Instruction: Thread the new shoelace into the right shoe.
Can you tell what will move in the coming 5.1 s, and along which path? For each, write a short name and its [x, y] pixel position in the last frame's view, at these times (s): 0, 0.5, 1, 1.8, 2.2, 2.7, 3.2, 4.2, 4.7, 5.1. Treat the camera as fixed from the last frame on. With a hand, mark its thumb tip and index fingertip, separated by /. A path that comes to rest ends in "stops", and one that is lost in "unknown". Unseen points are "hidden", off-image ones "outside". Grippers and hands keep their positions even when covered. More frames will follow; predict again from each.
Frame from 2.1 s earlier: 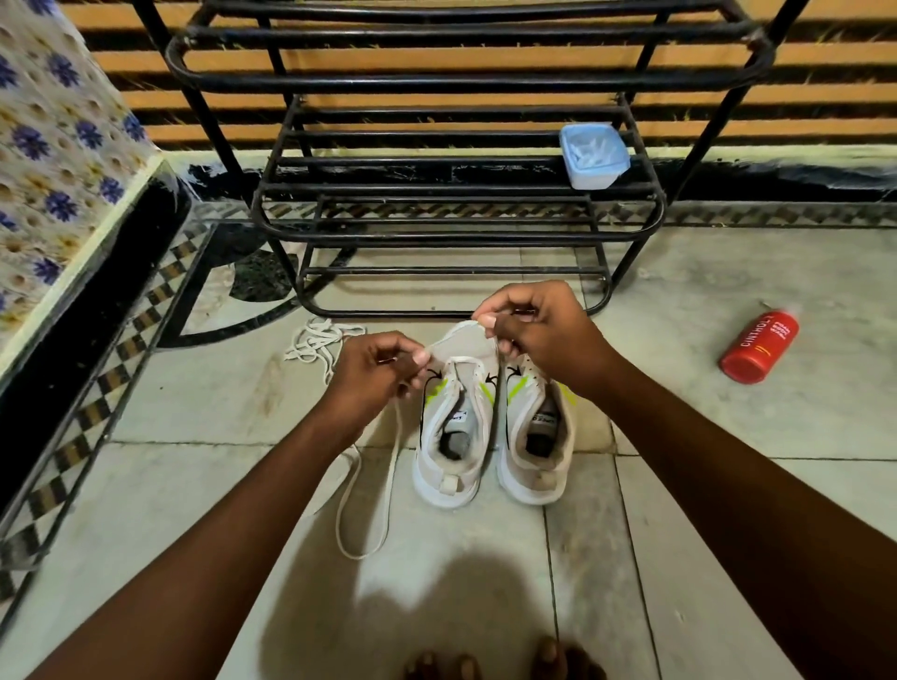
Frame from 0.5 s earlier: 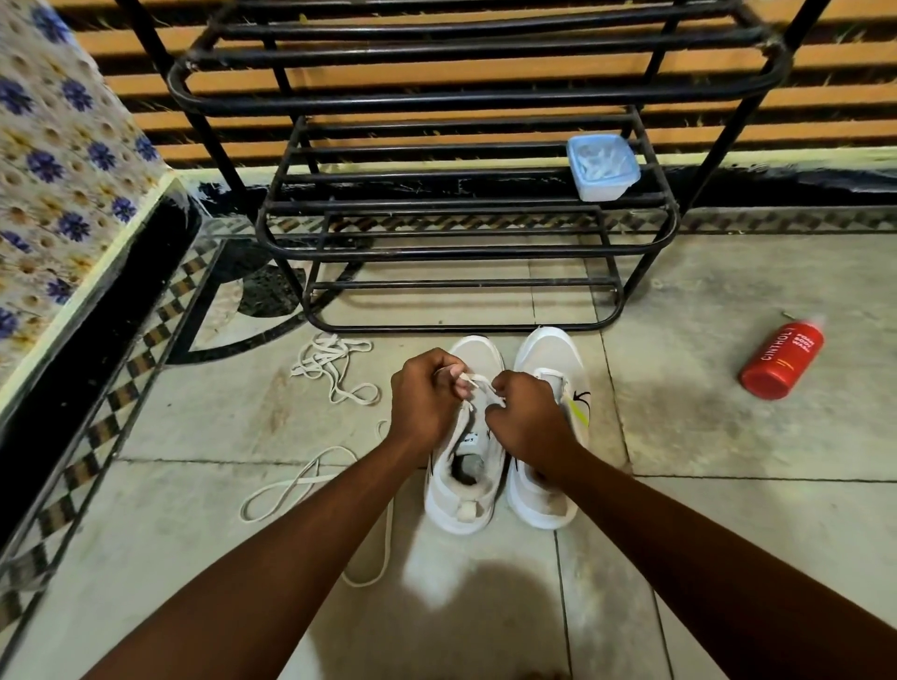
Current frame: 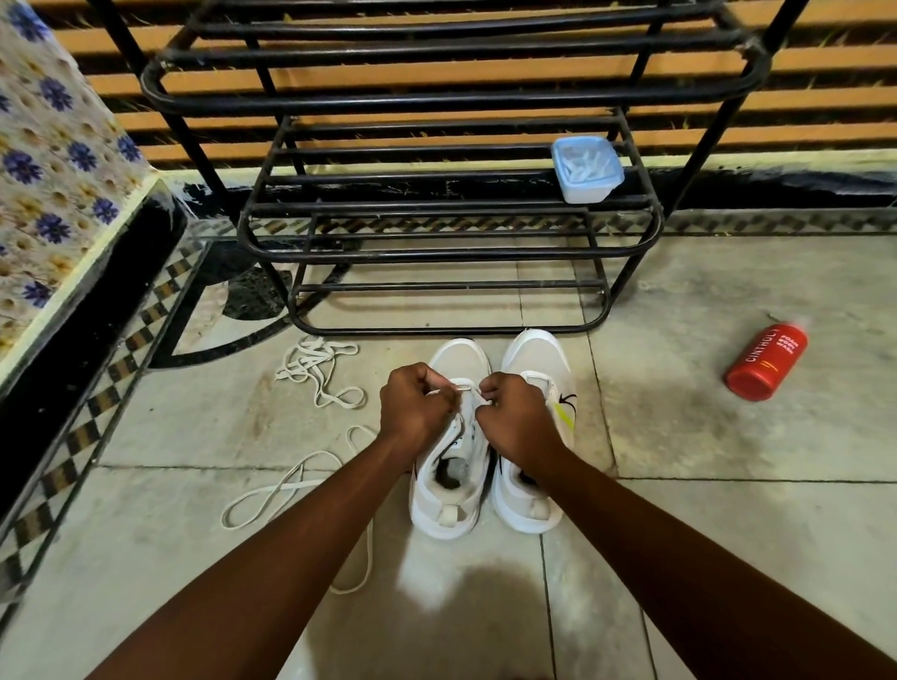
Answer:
left hand: [452, 396]/[456, 389] [443, 398]/[454, 400] [449, 398]/[454, 394] [456, 394]/[466, 395] [456, 396]/[463, 392] [454, 404]/[458, 395] [448, 406]/[461, 407] [452, 406]/[465, 394] [446, 396]/[444, 386] [451, 398]/[456, 393]
right hand: [487, 411]/[488, 399] [486, 412]/[480, 394] [484, 416]/[480, 398] [480, 414]/[481, 397] [477, 416]/[475, 412] [473, 417]/[471, 405] [473, 415]/[475, 397] stops

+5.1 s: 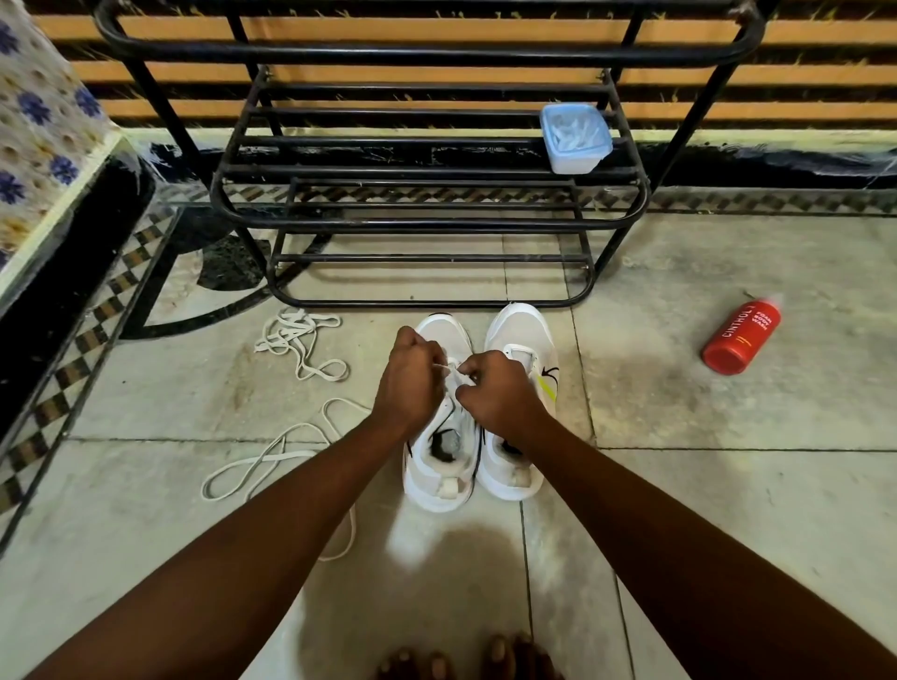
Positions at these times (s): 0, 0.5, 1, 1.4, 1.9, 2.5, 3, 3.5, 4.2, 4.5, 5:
white shoelace: [273, 453] [273, 452] [269, 454] [271, 454] [290, 451] [277, 454] [267, 455] [527, 353] [488, 353] [425, 348] [406, 308]
left hand: [435, 370]/[440, 366] [441, 376]/[448, 373] [439, 372]/[442, 369] [434, 374]/[441, 371] [438, 374]/[441, 371] [433, 376]/[443, 372] [433, 373]/[443, 372] [437, 375]/[446, 374] [440, 363]/[440, 362] [418, 333]/[429, 335] [325, 347]/[332, 354]
right hand: [462, 390]/[462, 371] [457, 381]/[460, 383] [467, 365]/[458, 360] [503, 334]/[498, 319] [685, 309]/[690, 298] [487, 361]/[478, 351] [534, 339]/[529, 327] [642, 365]/[640, 345] [559, 366]/[566, 353] [477, 357]/[457, 312] [488, 277]/[490, 283]

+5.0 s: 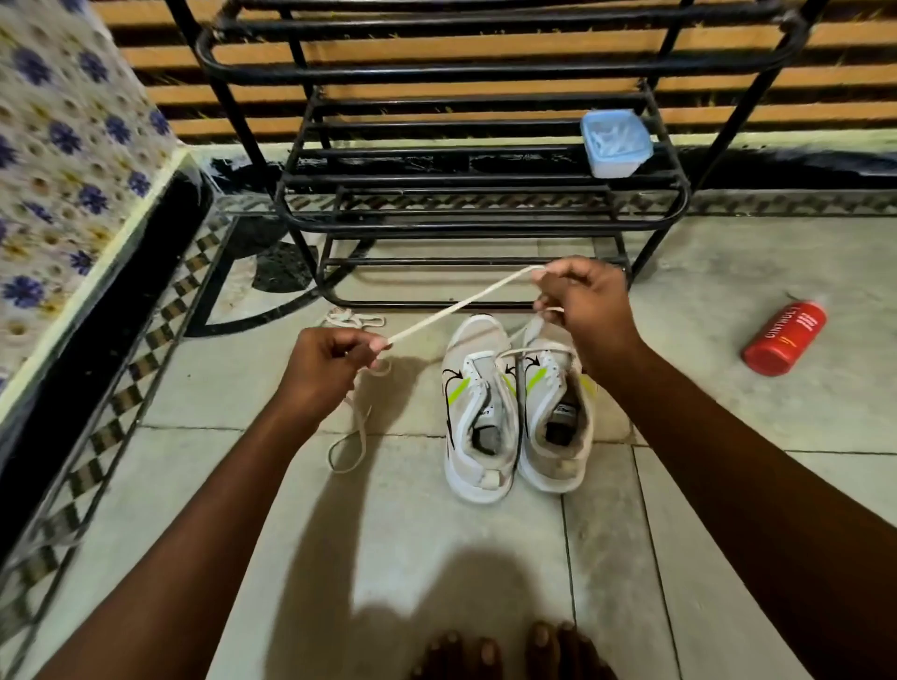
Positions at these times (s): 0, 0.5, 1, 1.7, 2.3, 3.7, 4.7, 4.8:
white shoelace: [455, 306] [462, 310] [505, 308] [491, 341] [494, 343] [598, 355] stops
left hand: [379, 342]/[386, 349] [454, 313]/[458, 315] [400, 335]/[407, 341] [465, 330]/[471, 332] [454, 337]/[467, 336] [450, 399]/[455, 367] [461, 399]/[457, 367] [457, 399]/[454, 366]
right hand: [534, 276]/[536, 282] [494, 335]/[509, 247] [624, 285]/[610, 291] [516, 329]/[509, 287] [493, 350]/[487, 341] [482, 362]/[481, 363] [484, 364]/[475, 359] [482, 362]/[475, 350]

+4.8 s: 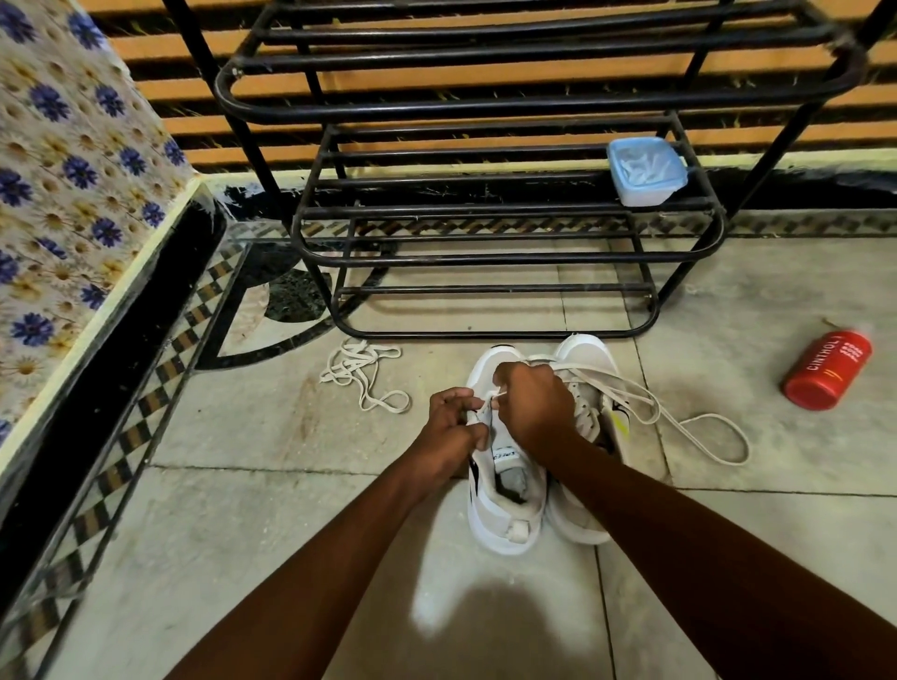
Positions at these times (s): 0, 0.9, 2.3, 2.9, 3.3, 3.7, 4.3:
white shoelace: [626, 394] [619, 383] [545, 392] [520, 396] [499, 381] [484, 375] [492, 365]
left hand: [483, 440]/[478, 402] [488, 387]/[481, 404] [472, 376]/[469, 380] [480, 344]/[483, 364] [422, 278]/[433, 291] [425, 260]/[437, 267] [485, 284]/[502, 304]
right hand: [507, 396]/[498, 384] [516, 466]/[511, 459] [513, 454]/[501, 447] [518, 454]/[508, 449] [516, 451]/[506, 448] [515, 451]/[507, 449] [553, 411]/[530, 364]

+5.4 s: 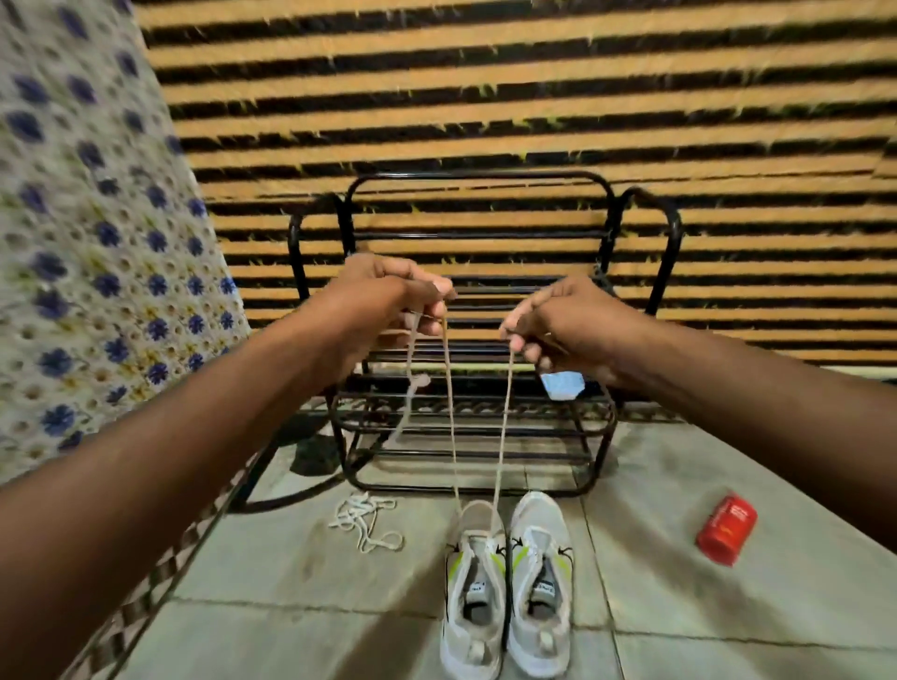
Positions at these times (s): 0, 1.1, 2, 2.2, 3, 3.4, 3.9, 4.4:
white shoelace: [451, 421] [441, 329] [455, 304] [453, 308] [433, 314] [408, 442] [434, 555] [474, 551]
left hand: [444, 289]/[453, 297] [426, 53]/[440, 65] outside outside outside/[453, 9] [463, 257]/[471, 240] [452, 482]/[462, 490] [469, 562]/[468, 543]
right hand: [514, 324]/[505, 337] [529, 293]/[520, 306] [513, 292]/[510, 312] [512, 290]/[506, 308] [509, 287]/[505, 312] [519, 333]/[520, 356] [524, 485]/[503, 473] [507, 546]/[493, 545]

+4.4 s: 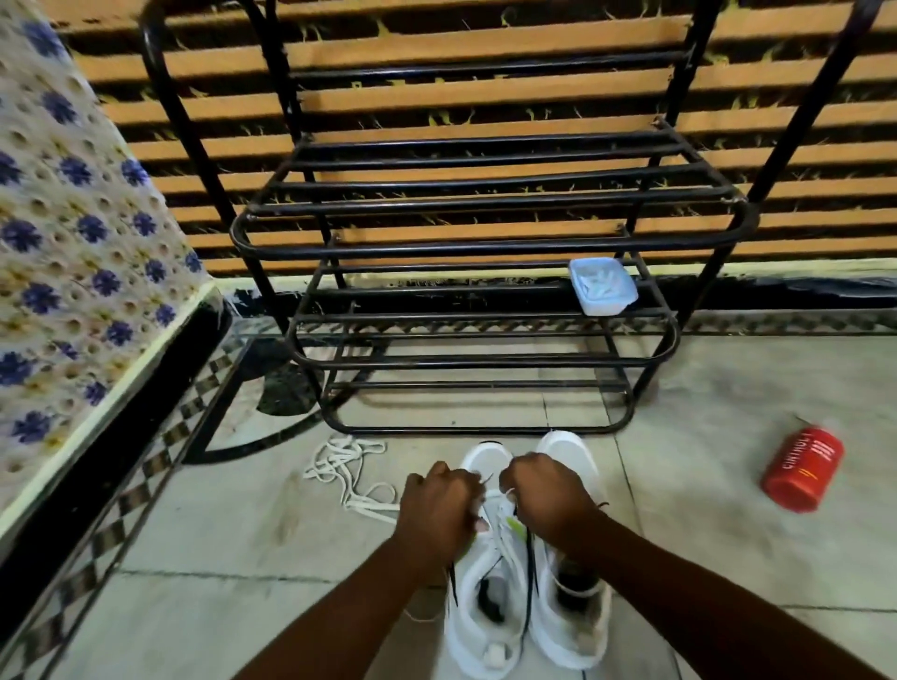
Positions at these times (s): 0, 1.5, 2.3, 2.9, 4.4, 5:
white shoelace: [484, 505] [489, 500] [533, 476] [529, 490] [466, 170] [465, 145]
left hand: [478, 519]/[475, 494] [474, 518]/[472, 485] [471, 518]/[474, 485] [478, 448]/[489, 448] unknown
right hand: [526, 499]/[507, 496] [517, 494]/[513, 483] [607, 475]/[564, 438] [577, 396]/[547, 363] outside unknown

